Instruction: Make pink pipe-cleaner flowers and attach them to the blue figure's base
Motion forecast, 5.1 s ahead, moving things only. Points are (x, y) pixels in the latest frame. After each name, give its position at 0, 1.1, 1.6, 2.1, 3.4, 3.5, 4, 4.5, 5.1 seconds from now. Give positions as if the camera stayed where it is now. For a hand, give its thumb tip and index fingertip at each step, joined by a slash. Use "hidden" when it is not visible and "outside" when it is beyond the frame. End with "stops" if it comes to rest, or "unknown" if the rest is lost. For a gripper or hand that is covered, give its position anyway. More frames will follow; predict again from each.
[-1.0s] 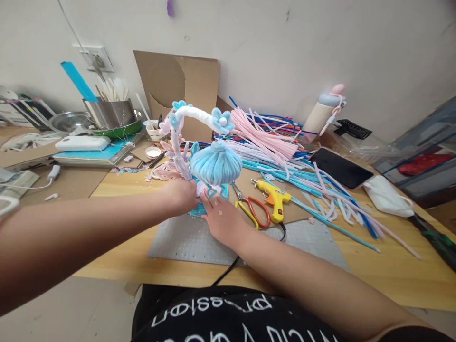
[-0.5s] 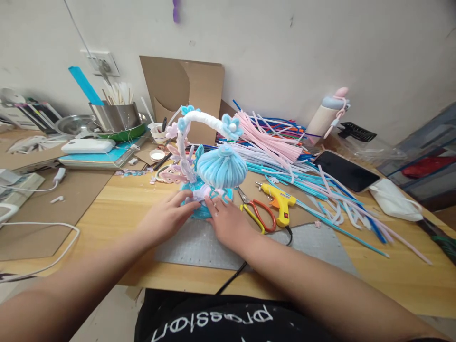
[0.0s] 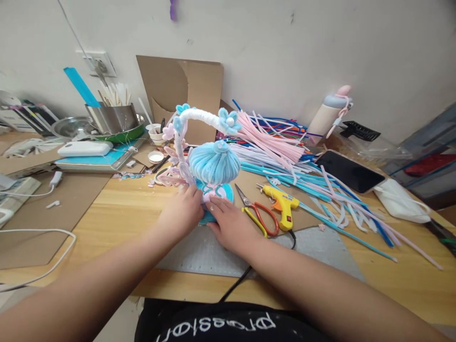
scissors with red and yellow handles: (256, 212) (256, 212) (256, 212) (256, 212) (256, 212) (256, 212) (256, 212) (250, 211) (261, 236)
left hand: (197, 205)/(199, 203) (206, 202)/(203, 199) (205, 199)/(197, 192) (205, 200)/(206, 199) (209, 201)/(207, 205) (210, 201)/(207, 205) (205, 202)/(205, 207) (202, 203)/(199, 193) (203, 201)/(203, 199)
right hand: (209, 223)/(205, 203) (211, 223)/(208, 205) (212, 223)/(209, 205) (212, 222)/(209, 203) (212, 222)/(209, 212) (212, 222)/(210, 213) (211, 222)/(209, 209) (254, 220)/(254, 214) (253, 228)/(254, 245)

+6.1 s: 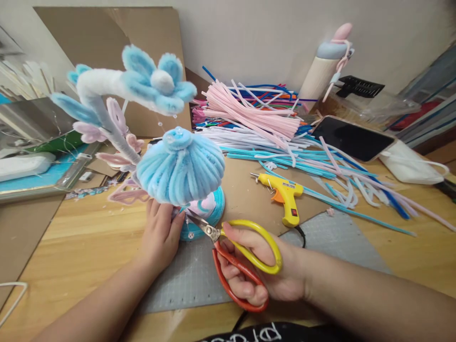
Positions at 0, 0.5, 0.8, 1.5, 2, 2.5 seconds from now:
blue and pink pipe-cleaner figure with arched stem: (168, 168) (167, 167) (168, 169) (170, 169) (176, 184) (178, 193)
scissors with red and yellow handles: (232, 250) (227, 247) (225, 249) (218, 257) (235, 257) (277, 273)
left hand: (180, 212)/(181, 213) (179, 214)/(181, 212) (179, 214)/(182, 208) (181, 215)/(183, 209) (178, 234)/(178, 222) (177, 235)/(170, 228)
right hand: (223, 224)/(231, 262) (216, 221)/(223, 259) (208, 229)/(220, 265) (197, 247)/(202, 262) (217, 235)/(237, 277) (248, 264)/(266, 287)

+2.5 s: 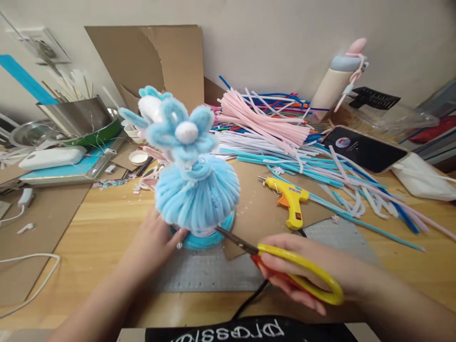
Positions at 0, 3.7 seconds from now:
blue and pink pipe-cleaner figure with arched stem: (191, 188) (221, 161)
scissors with red and yellow handles: (278, 263) (233, 244)
left hand: (189, 225)/(182, 219) (194, 232)/(167, 199)
right hand: (252, 253)/(267, 276) (185, 216)/(180, 222)

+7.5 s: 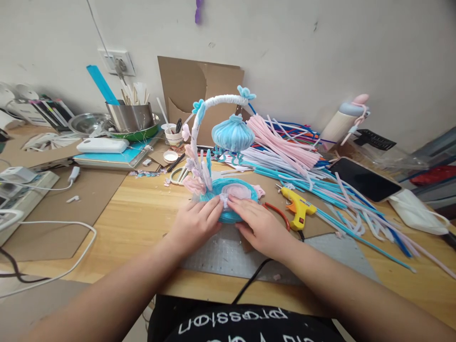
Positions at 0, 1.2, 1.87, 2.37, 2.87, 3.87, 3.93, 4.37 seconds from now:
blue and pink pipe-cleaner figure with arched stem: (223, 161) (236, 173) (235, 173) (229, 171) (220, 170) (206, 169) (205, 169) (207, 172)
scissors with red and yellow handles: (276, 214) (264, 218) (276, 223) (294, 237) (270, 209) (244, 277) (243, 276) (240, 278)
left hand: (219, 217)/(224, 204) (212, 225)/(217, 211) (211, 235)/(219, 210) (194, 189)/(194, 185) (198, 199)/(199, 194) (205, 247)/(212, 224) stops
right hand: (239, 222)/(226, 203) (274, 216)/(277, 214) (288, 231)/(286, 230) (279, 245)/(272, 240) (259, 208)/(261, 208) (242, 245)/(228, 291) stops

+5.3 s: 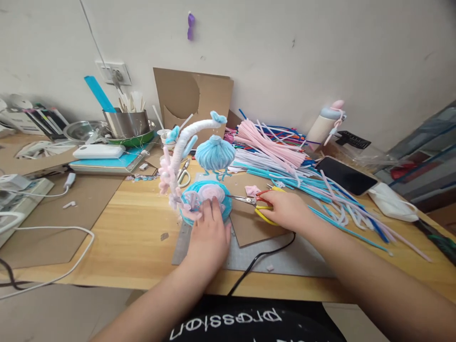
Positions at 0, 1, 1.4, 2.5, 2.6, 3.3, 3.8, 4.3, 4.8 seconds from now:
blue and pink pipe-cleaner figure with arched stem: (202, 171) (203, 179) (216, 182) stops
scissors with red and yellow handles: (261, 204) (241, 208) (240, 206) (237, 208) (237, 207) (238, 210) (239, 209) (239, 211) (241, 212)
left hand: (226, 222)/(215, 198) (203, 249)/(209, 225) (201, 251)/(215, 231) (202, 253)/(215, 233) (202, 254)/(215, 233) (199, 251)/(205, 225) (200, 251)/(205, 227) (207, 247)/(203, 224) (216, 229)/(211, 209)
right hand: (260, 207)/(258, 201) (246, 214)/(235, 208) (244, 206)/(239, 204) (243, 207)/(233, 205) (241, 209)/(231, 206) (242, 211)/(232, 206) (243, 211)/(235, 207) (245, 213)/(235, 211) (245, 217)/(237, 211)

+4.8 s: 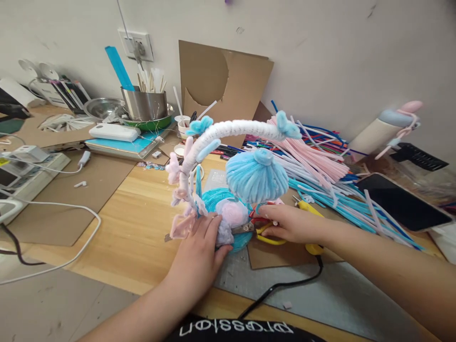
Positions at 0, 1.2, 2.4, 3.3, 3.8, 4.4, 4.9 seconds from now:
scissors with red and yellow handles: (259, 226) (257, 231) (255, 234) (246, 242) (259, 238) (279, 226) (275, 218)
left hand: (227, 242)/(225, 217) (225, 247)/(218, 212) (243, 253)/(236, 219) (246, 252)/(241, 221) (240, 245)/(238, 224) (233, 234)/(234, 222) (231, 232)/(224, 224)
right hand: (264, 233)/(253, 224) (258, 237)/(249, 229) (262, 241)/(258, 235) (267, 237)/(253, 242) (269, 244)/(262, 233) (282, 229)/(278, 224) (238, 232)/(226, 214)

